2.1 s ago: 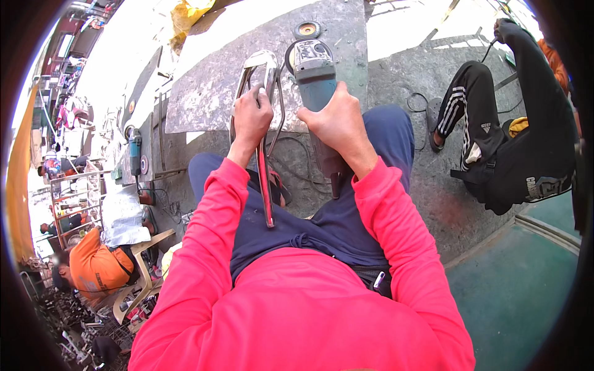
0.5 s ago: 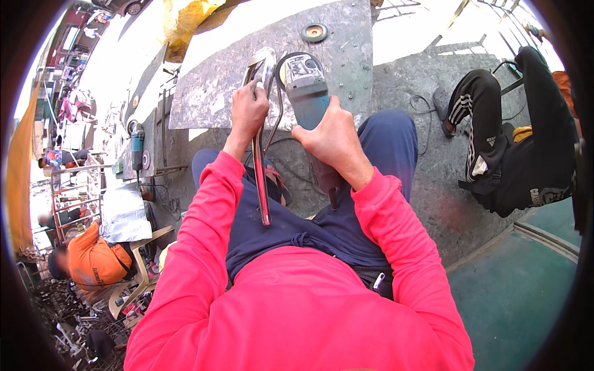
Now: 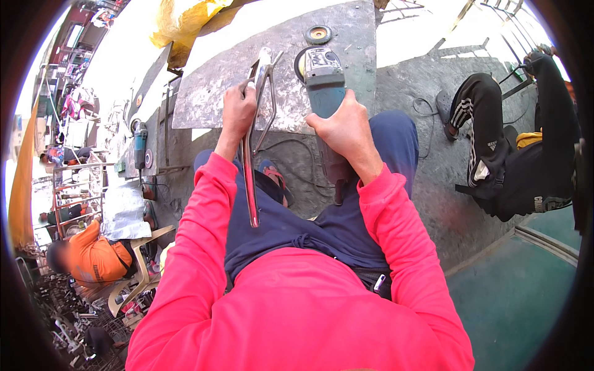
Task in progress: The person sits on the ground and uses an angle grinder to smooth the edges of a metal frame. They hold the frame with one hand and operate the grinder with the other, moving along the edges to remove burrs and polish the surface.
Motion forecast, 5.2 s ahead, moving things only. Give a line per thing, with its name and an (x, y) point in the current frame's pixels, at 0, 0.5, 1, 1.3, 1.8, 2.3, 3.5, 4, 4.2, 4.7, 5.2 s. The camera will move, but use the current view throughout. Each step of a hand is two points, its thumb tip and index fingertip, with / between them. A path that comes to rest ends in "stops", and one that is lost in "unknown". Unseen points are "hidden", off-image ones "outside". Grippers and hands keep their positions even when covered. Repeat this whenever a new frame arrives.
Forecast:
chrome tubular metal frame: (254, 113) (253, 116) (265, 117) (242, 116) (203, 119) (205, 126) (227, 121) (234, 102) (241, 112) (240, 115) (230, 112)
teal angle grinder: (329, 104) (315, 111) (319, 113) (340, 104) (351, 103) (350, 107) (347, 118) (352, 117) (350, 119) (339, 118) (352, 118)
left hand: (250, 88)/(254, 84) (251, 87)/(254, 85) (264, 91)/(265, 85) (237, 87)/(247, 83) (182, 107)/(208, 101) (186, 119)/(208, 108) (251, 161)/(223, 123) (254, 135)/(247, 108) (255, 148)/(252, 124) (236, 132)/(236, 120) (245, 88)/(236, 80)
right hand: (312, 114)/(341, 101) (302, 128)/(322, 108) (306, 128)/(332, 112) (323, 114)/(350, 104) (332, 109)/(350, 101) (334, 117)/(351, 106) (330, 127)/(351, 115) (338, 125)/(354, 115) (330, 127)/(353, 117) (325, 129)/(350, 119) (336, 128)/(360, 119)

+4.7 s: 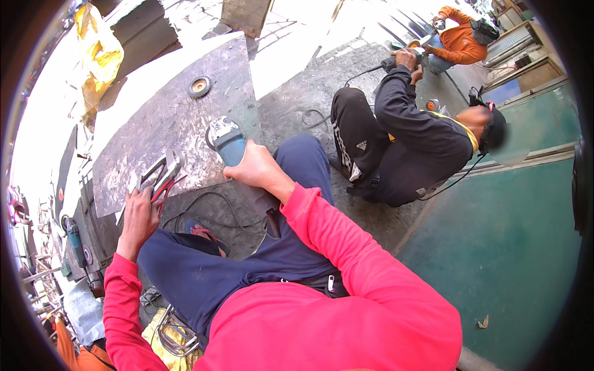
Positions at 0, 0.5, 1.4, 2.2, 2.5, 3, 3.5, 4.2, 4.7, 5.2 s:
chrome tubular metal frame: (153, 185) (144, 185) (130, 181) (179, 263) (179, 262) (180, 258) (171, 262) (173, 257) (177, 255) (173, 214)
teal angle grinder: (238, 158) (248, 153) (251, 151) (253, 153) (251, 154) (251, 155) (249, 155) (247, 157) (246, 159) (253, 154)
left hand: (155, 203)/(151, 191) (150, 158)/(140, 152) (109, 151)/(122, 124) (136, 227)/(136, 227) (132, 231)/(134, 226) (132, 231)/(137, 229) (128, 232)/(136, 233) (133, 233)/(135, 234) (143, 238)/(137, 249) (133, 187)/(127, 195)
right hand: (228, 172)/(247, 154) (237, 167)/(256, 151) (241, 165)/(254, 155) (239, 165)/(256, 160) (237, 168)/(257, 162) (237, 169)/(257, 162) (236, 169)/(260, 162) (234, 171)/(249, 162) (235, 174)/(246, 159) (241, 168)/(252, 156)

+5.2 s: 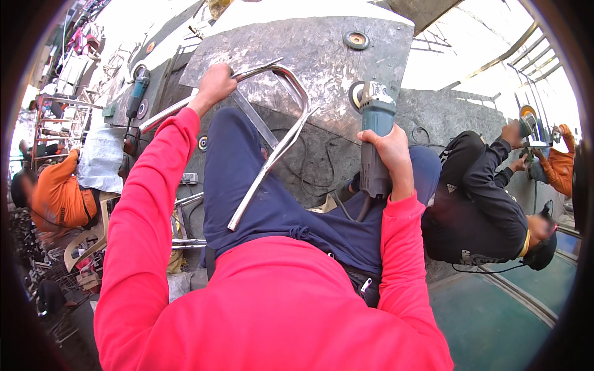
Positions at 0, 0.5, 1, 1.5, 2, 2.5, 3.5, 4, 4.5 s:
chrome tubular metal frame: (260, 125) (282, 106) (284, 118) (285, 119) (286, 121) (285, 121) (264, 107) (252, 72) (254, 71)
left hand: (240, 77)/(227, 80) (275, 66)/(268, 62) (266, 82)/(258, 79) (248, 96)/(231, 101) (245, 98)/(228, 99) (277, 164)/(271, 162) (161, 121)/(218, 120) (158, 58)/(182, 60) (196, 27)/(197, 48)

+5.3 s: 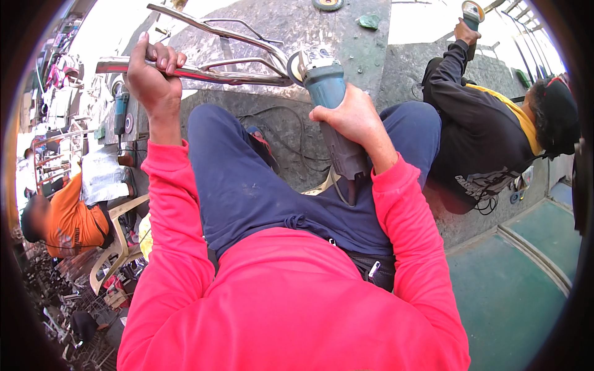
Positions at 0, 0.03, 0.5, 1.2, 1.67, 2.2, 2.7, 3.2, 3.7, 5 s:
chrome tubular metal frame: (215, 61) (215, 61) (215, 60) (218, 57) (215, 59) (210, 62) (216, 54) (234, 46) (248, 64) (236, 72)
teal angle grinder: (329, 100) (330, 100) (329, 98) (334, 95) (338, 90) (342, 92) (348, 91) (354, 92) (368, 93) (364, 92)
left hand: (143, 37)/(147, 57) (143, 38)/(147, 57) (144, 38)/(148, 56) (146, 29)/(152, 50) (142, 32)/(151, 50) (133, 45)/(147, 59) (126, 43)/(146, 55) (120, 23)/(145, 33) (110, 29)/(134, 30) (111, 45)/(127, 55)
right hand: (314, 115)/(335, 100) (315, 114)/(335, 100) (316, 109)/(339, 102) (319, 107)/(343, 98) (322, 101)/(345, 91) (325, 106)/(347, 91) (331, 103)/(351, 92) (337, 103)/(354, 94) (350, 99)/(366, 93) (347, 102)/(362, 93)

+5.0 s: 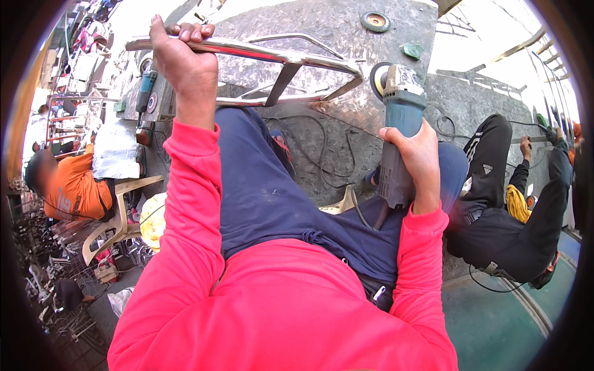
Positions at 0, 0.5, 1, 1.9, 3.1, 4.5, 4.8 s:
chrome tubular metal frame: (280, 76) (288, 66) (297, 48) (302, 44) stops
teal angle grinder: (402, 122) (393, 97) (382, 65) stops
left hand: (155, 18)/(171, 33) outside outside outside outside outside outside
right hand: (385, 129)/(398, 122) (371, 108)/(394, 93) (359, 75)/(390, 60) (359, 69)/(389, 53) stops

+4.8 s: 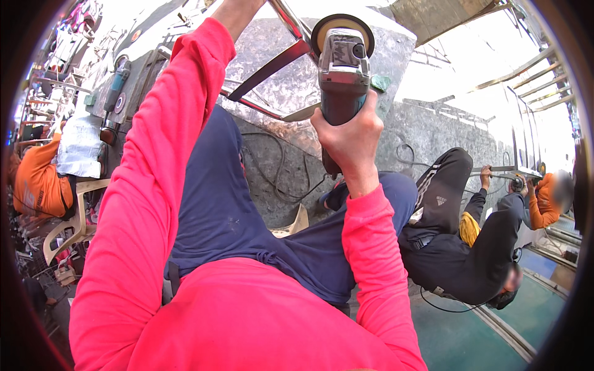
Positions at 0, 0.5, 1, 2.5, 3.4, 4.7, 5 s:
chrome tubular metal frame: (269, 70) (267, 70) (270, 70) (279, 62) stops
teal angle grinder: (343, 97) (341, 98) (342, 96) (355, 106) (351, 105) (344, 104) (359, 107)
right hand: (321, 107)/(355, 92) (320, 109)/(353, 93) (319, 108)/(353, 92) (333, 118)/(363, 103) (329, 119)/(360, 103) (326, 117)/(359, 96) (334, 120)/(367, 103)

